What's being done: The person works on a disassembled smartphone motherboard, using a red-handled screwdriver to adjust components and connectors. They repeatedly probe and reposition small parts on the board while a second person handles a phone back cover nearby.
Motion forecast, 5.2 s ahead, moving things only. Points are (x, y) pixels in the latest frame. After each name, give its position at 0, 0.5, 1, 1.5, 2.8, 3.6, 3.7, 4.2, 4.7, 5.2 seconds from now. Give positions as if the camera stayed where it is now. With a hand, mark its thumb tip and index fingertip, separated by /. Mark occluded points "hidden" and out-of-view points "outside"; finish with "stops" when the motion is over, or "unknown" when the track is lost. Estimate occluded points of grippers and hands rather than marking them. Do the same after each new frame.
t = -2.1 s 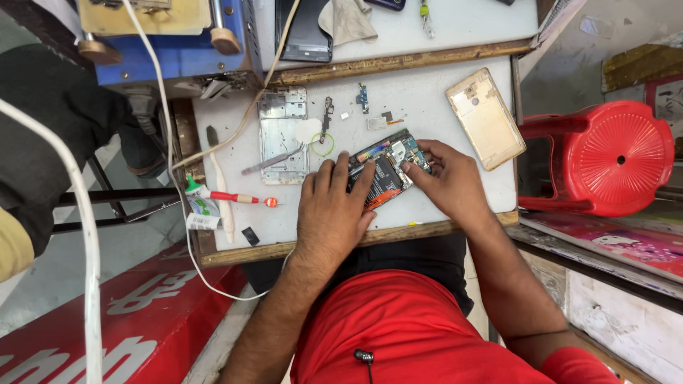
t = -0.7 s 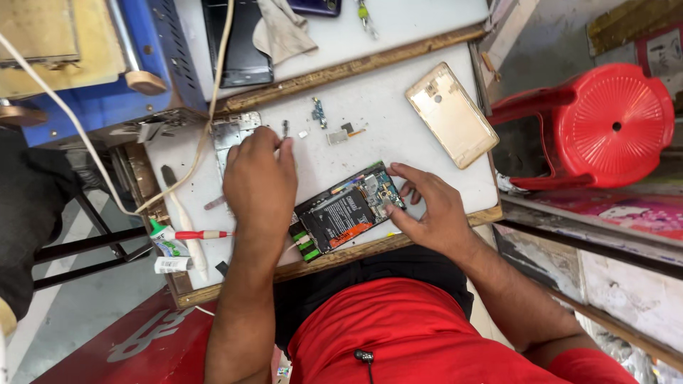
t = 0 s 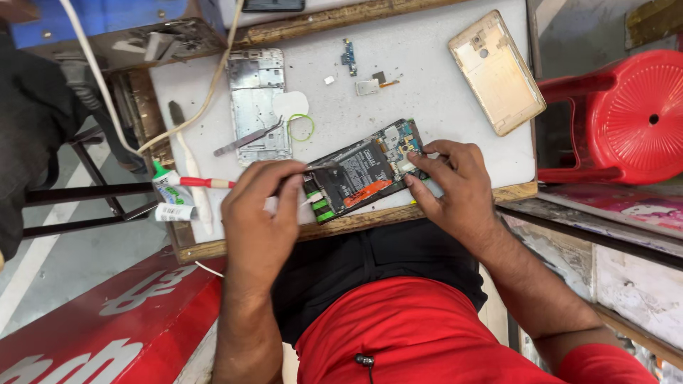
opened black smartphone with exposed battery: (363, 171) (382, 171) (382, 171) (382, 171) (387, 170) (369, 164) (363, 165) (356, 171) (360, 173) (362, 163)
red-handled screwdriver: (211, 183) (211, 183) (211, 183) (211, 183) (211, 183) (211, 183) (211, 183) (211, 183) (260, 178) (310, 175)
small black bracket strip: (318, 166) (412, 154) (409, 155) (408, 157) (407, 157) hidden hidden hidden hidden hidden
left hand: (299, 177)/(297, 165) (414, 145)/(403, 129) (407, 138)/(404, 125) (405, 135)/(398, 123) (378, 159)/(395, 131) (369, 209)/(378, 155) (368, 201)/(383, 152) (229, 195)/(210, 177) (274, 202)/(269, 179) (338, 204)/(322, 162)
right hand: (409, 178)/(411, 154) (426, 175)/(431, 154) (418, 176)/(421, 167) (417, 177)/(418, 167) (413, 170)/(404, 141) (416, 173)/(400, 144) (420, 171)/(405, 141) (417, 171)/(407, 138) (418, 172)/(409, 141) (422, 168)/(413, 138)

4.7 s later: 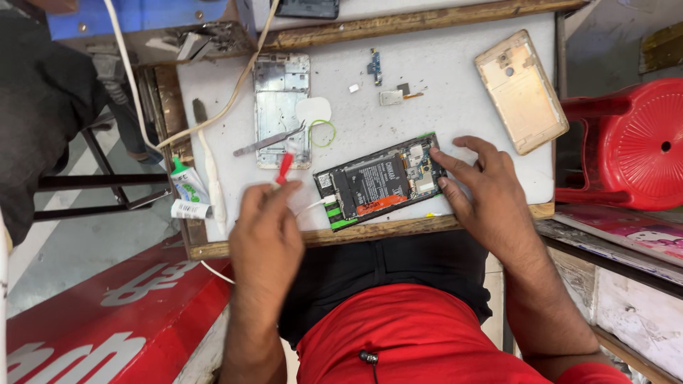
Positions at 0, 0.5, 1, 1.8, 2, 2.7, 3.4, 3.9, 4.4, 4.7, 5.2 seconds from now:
opened black smartphone with exposed battery: (381, 181) (382, 171) (382, 170) (407, 168) stops
red-handled screwdriver: (282, 179) (332, 181) (238, 242) (112, 270) (91, 230) (392, 54) (389, 114) (371, 124) (376, 124) (378, 124) (419, 148)
white charging cable: (221, 275) (221, 275) (206, 282) (179, 261) (177, 251) (171, 250) stops
left hand: (294, 205)/(291, 181) (356, 211)/(346, 168) (247, 246)/(220, 229) (118, 244)/(120, 256) (100, 223)/(95, 232) (395, 63)/(390, 1) (400, 122)/(363, 65) (388, 127)/(346, 81) (392, 128)/(355, 81) (393, 129)/(358, 83) (420, 151)/(445, 135)
right hand: (440, 184)/(434, 153) (444, 181)/(439, 151) (445, 183)/(442, 152) (442, 178)/(438, 148) (445, 179)/(442, 147) (444, 183)/(442, 153) (442, 184)/(444, 149) (440, 189)/(440, 155) (443, 192)/(421, 162) stops

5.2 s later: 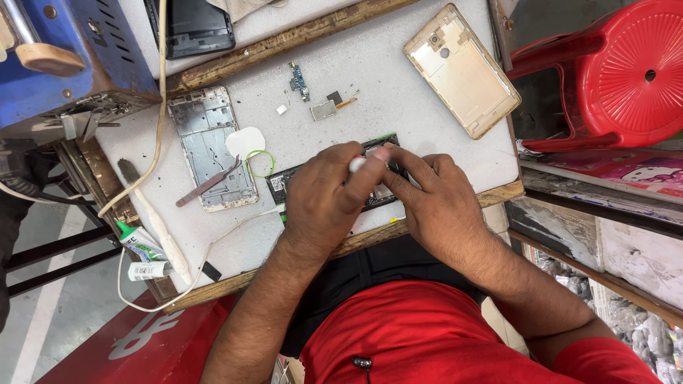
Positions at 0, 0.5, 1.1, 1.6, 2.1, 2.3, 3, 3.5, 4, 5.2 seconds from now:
opened black smartphone with exposed battery: (368, 194) (368, 194) (368, 194) (368, 194) (368, 194) (368, 194) (368, 194) (368, 194) (345, 183) (329, 189)
red-handled screwdriver: (361, 162) (374, 154) (373, 155) (372, 155) (376, 155) (377, 156) (347, 165) (360, 158) (342, 168) (144, 157)
left hand: (369, 159)/(378, 148) (367, 165)/(379, 137) (365, 156)/(375, 124) (367, 161)/(378, 130) (371, 162)/(384, 133) (369, 161)/(383, 132) (353, 176)/(345, 150) (372, 206)/(355, 146) (356, 193)/(339, 142) (169, 150)/(83, 140)
right hand: (412, 192)/(379, 169) (410, 191)/(377, 166) (415, 189)/(375, 164) (414, 190)/(375, 165) (416, 189)/(377, 164) (418, 191)/(376, 162) (416, 185)/(377, 162) (417, 187)/(378, 161) (400, 192)/(393, 148) (422, 175)/(410, 160)

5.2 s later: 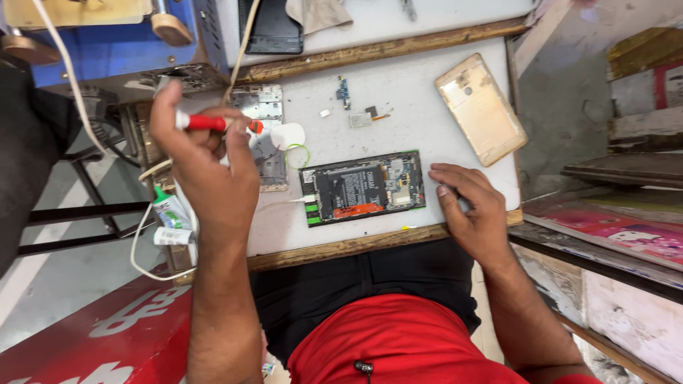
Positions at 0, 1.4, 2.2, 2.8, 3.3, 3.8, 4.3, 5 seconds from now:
red-handled screwdriver: (222, 124) (408, 167) (441, 186) (408, 167) (406, 151) (395, 142) (388, 136) (388, 136)
left hand: (240, 124)/(185, 98) (412, 176)/(393, 139) (436, 197)/(445, 170) (413, 175)/(410, 152) (414, 161)/(409, 125) (404, 147)/(381, 100) (399, 142)/(368, 94) (399, 141)/(370, 94)
right hand: (442, 188)/(434, 173) (436, 191)/(441, 172) (428, 195)/(435, 186) (419, 200)/(428, 168) (411, 197)/(415, 170) stops

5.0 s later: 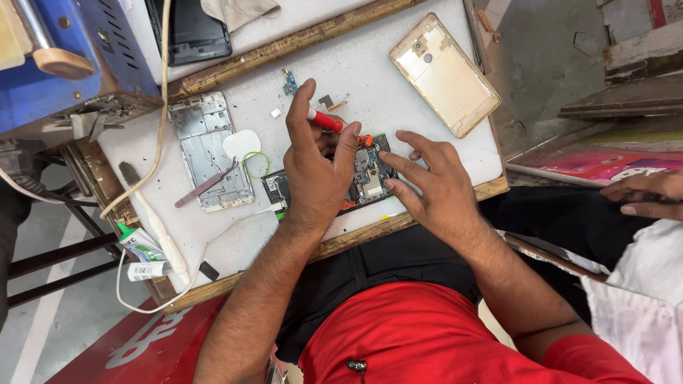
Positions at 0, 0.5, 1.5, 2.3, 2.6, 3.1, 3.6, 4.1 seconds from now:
red-handled screwdriver: (341, 128) (345, 131) hidden hidden (372, 134) hidden hidden hidden
left hand: (356, 131)/(310, 86) (359, 133)/(320, 93) (383, 145)/(402, 101) (384, 143)/(406, 108) (385, 141)/(382, 106) (390, 154)/(412, 121) (381, 143)/(400, 111) (393, 138)/(387, 102)
right hand: (385, 187)/(383, 156) (384, 186)/(381, 155) (383, 193)/(384, 150) (377, 206)/(384, 148) stops

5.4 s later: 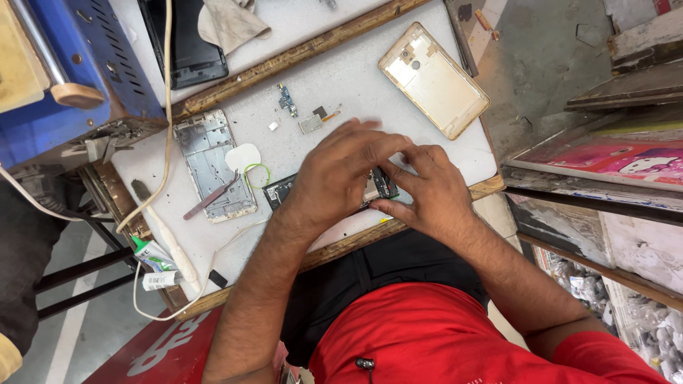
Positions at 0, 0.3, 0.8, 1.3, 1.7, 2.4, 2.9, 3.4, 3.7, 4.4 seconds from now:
red-handled screwdriver: hidden hidden hidden hidden hidden (211, 233) (237, 234) (262, 222) (294, 221) (329, 221)
left hand: (379, 156)/(400, 131) (383, 154)/(411, 128) (382, 157)/(408, 131) (378, 154)/(402, 125) (387, 152)/(402, 122) (224, 230)/(154, 226) (246, 234)/(189, 223) (274, 223)/(220, 206) (309, 223)/(257, 205) (342, 221)/(290, 201)
right hand: (374, 210)/(381, 160) (374, 208)/(382, 161) (374, 209)/(382, 160) (374, 209)/(379, 156) (374, 209)/(383, 160) (389, 180)/(382, 150) (337, 107)/(334, 99) (388, 82)/(399, 83) (416, 158)/(414, 155) (395, 196)/(401, 188)

